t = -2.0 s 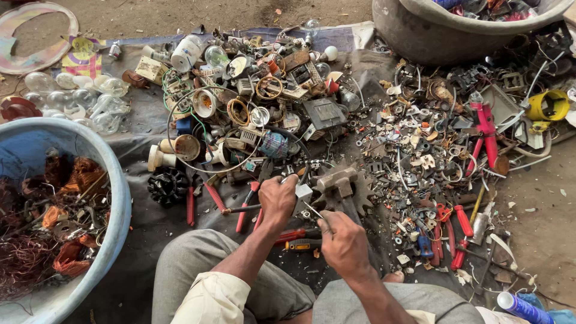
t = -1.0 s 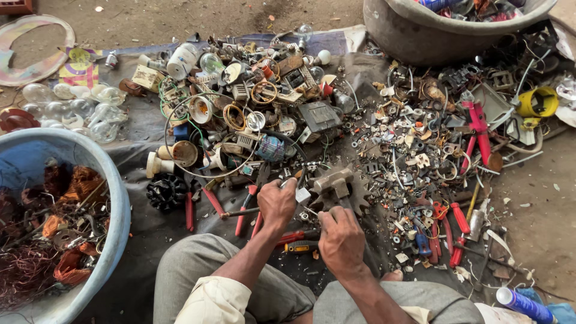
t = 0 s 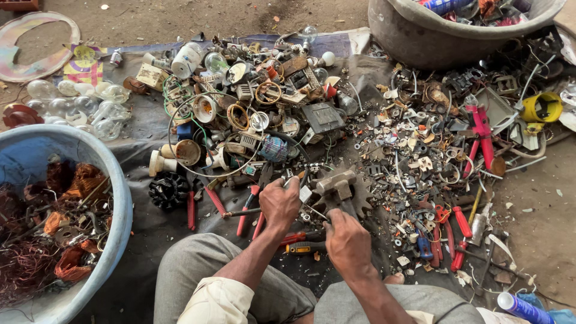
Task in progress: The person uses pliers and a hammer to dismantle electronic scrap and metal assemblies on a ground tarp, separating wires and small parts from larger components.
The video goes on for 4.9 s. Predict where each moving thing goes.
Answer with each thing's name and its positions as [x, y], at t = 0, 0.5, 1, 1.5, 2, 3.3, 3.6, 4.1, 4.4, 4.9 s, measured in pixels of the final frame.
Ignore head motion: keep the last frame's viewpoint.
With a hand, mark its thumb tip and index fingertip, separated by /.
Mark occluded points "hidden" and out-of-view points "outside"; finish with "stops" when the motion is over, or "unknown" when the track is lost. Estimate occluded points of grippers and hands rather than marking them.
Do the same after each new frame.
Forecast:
small white and metal assembly with square plate: [301, 191] [300, 191] [302, 192] [313, 201] [314, 202] [313, 192] [297, 189] [300, 193] stops
green-handled screwdriver: [326, 219] [326, 216] [325, 220] [329, 217] [329, 216] [324, 229] [312, 223] [315, 220] [315, 221] [316, 225]
left hand: [292, 179]/[292, 194] [293, 179]/[291, 195] [294, 180]/[293, 198] [304, 185]/[308, 194] [306, 187]/[310, 194] [302, 181]/[307, 180] [283, 171]/[291, 177] [290, 171]/[288, 190] stops
right hand: [325, 222]/[329, 214] [321, 228]/[332, 207] [321, 225]/[331, 209] [319, 209]/[322, 205] [317, 211]/[321, 212] [320, 214]/[314, 212] [315, 229]/[309, 217] [317, 221]/[310, 215] [318, 220]/[310, 214] [321, 218]/[309, 212]

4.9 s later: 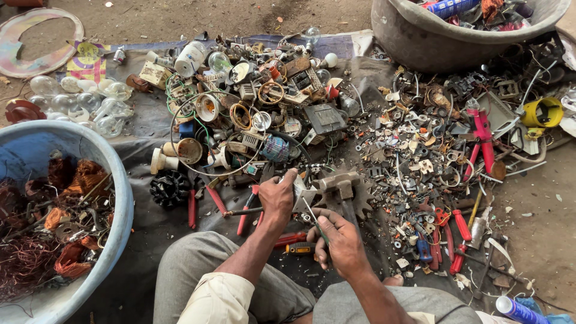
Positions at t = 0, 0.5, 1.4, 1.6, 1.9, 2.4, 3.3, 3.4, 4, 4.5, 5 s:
right hand: [323, 218]/[311, 212] [331, 217]/[319, 218] [328, 217]/[321, 221] [327, 214]/[316, 214] [317, 222]/[312, 214] [316, 221]/[313, 213] [320, 223]/[315, 215] [320, 223]/[314, 214] [329, 226]/[319, 209] [322, 224]/[327, 225] [318, 222]/[318, 226]

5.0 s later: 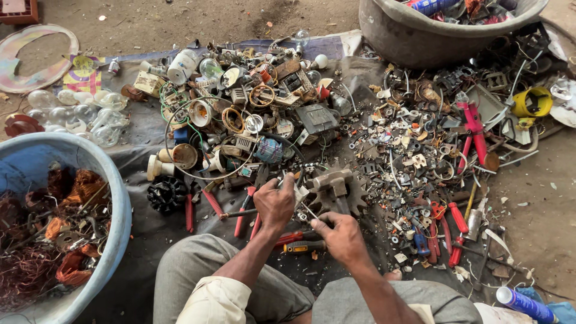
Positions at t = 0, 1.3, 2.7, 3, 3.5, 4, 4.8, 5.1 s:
left hand: [290, 178]/[288, 187] [290, 176]/[292, 184] [293, 178]/[291, 188] [291, 175]/[288, 193] [288, 175]/[287, 195] [288, 175]/[286, 195] [288, 180]/[282, 198] [286, 178]/[281, 198]
right hand: [313, 221]/[313, 225] [313, 219]/[306, 218] [314, 222]/[318, 208] [318, 221]/[318, 216] [314, 222]/[327, 205] [319, 224]/[326, 220] [315, 221]/[326, 210] [322, 218]/[327, 212]

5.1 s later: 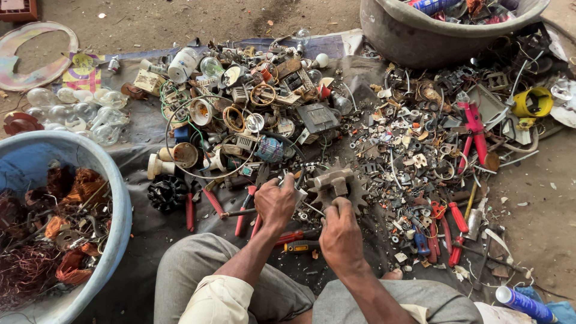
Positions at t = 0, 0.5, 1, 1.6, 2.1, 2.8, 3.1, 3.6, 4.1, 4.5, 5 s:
left hand: [287, 178]/[281, 198] [287, 180]/[282, 197] [287, 180]/[283, 199] [295, 184]/[293, 202] [289, 175]/[292, 189] [290, 174]/[289, 181] [293, 177]/[292, 183] [292, 176]/[291, 185] [291, 177]/[291, 184] [293, 179]/[290, 190] [290, 177]/[286, 189]
right hand: [322, 217]/[327, 211] [321, 217]/[327, 209] [319, 221]/[328, 212] [310, 208]/[313, 211] [316, 212]/[324, 191] [324, 222]/[318, 213] [311, 218]/[306, 212] [311, 221]/[310, 212] [311, 221]/[312, 211] [318, 227]/[317, 217] [314, 219]/[317, 206]

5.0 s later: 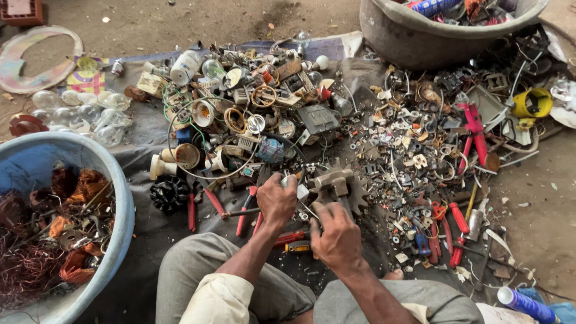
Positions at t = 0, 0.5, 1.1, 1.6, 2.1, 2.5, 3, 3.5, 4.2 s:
right hand: [313, 218]/[317, 205] [312, 219]/[318, 216] [317, 220]/[322, 219] [317, 220]/[325, 220] [316, 217]/[324, 221] [315, 222]/[326, 213] [320, 215]/[326, 205] [321, 215]/[327, 209] [310, 211]/[314, 212]

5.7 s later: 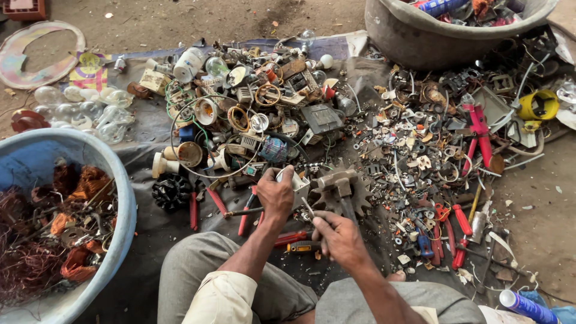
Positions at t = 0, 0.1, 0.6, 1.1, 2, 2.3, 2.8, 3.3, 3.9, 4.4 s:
small white and metal assembly with square plate: [296, 183] [298, 183] [298, 183] [301, 184] [304, 188] [304, 188] [303, 189] [303, 191] [303, 192] [304, 204]
green-handled screwdriver: [314, 215] [313, 215] [315, 216] [321, 226] [316, 220] [318, 219] [315, 214] [316, 220] [313, 214] [322, 215]
left hand: [290, 166]/[289, 177] [292, 167]/[290, 177] [293, 168]/[292, 179] [298, 170]/[295, 180] [301, 173]/[296, 185] [300, 174]/[296, 185] [293, 175]/[290, 185] [295, 176]/[291, 188] [296, 179]/[289, 190] [299, 176]/[299, 182]
right hand: [319, 223]/[313, 216] [314, 216]/[308, 212] [317, 215]/[309, 213] [323, 214]/[309, 218] [318, 218]/[309, 224] [317, 222]/[314, 218] [316, 222]/[316, 209] [318, 223]/[314, 211] [317, 227]/[312, 211] [319, 219]/[316, 204]

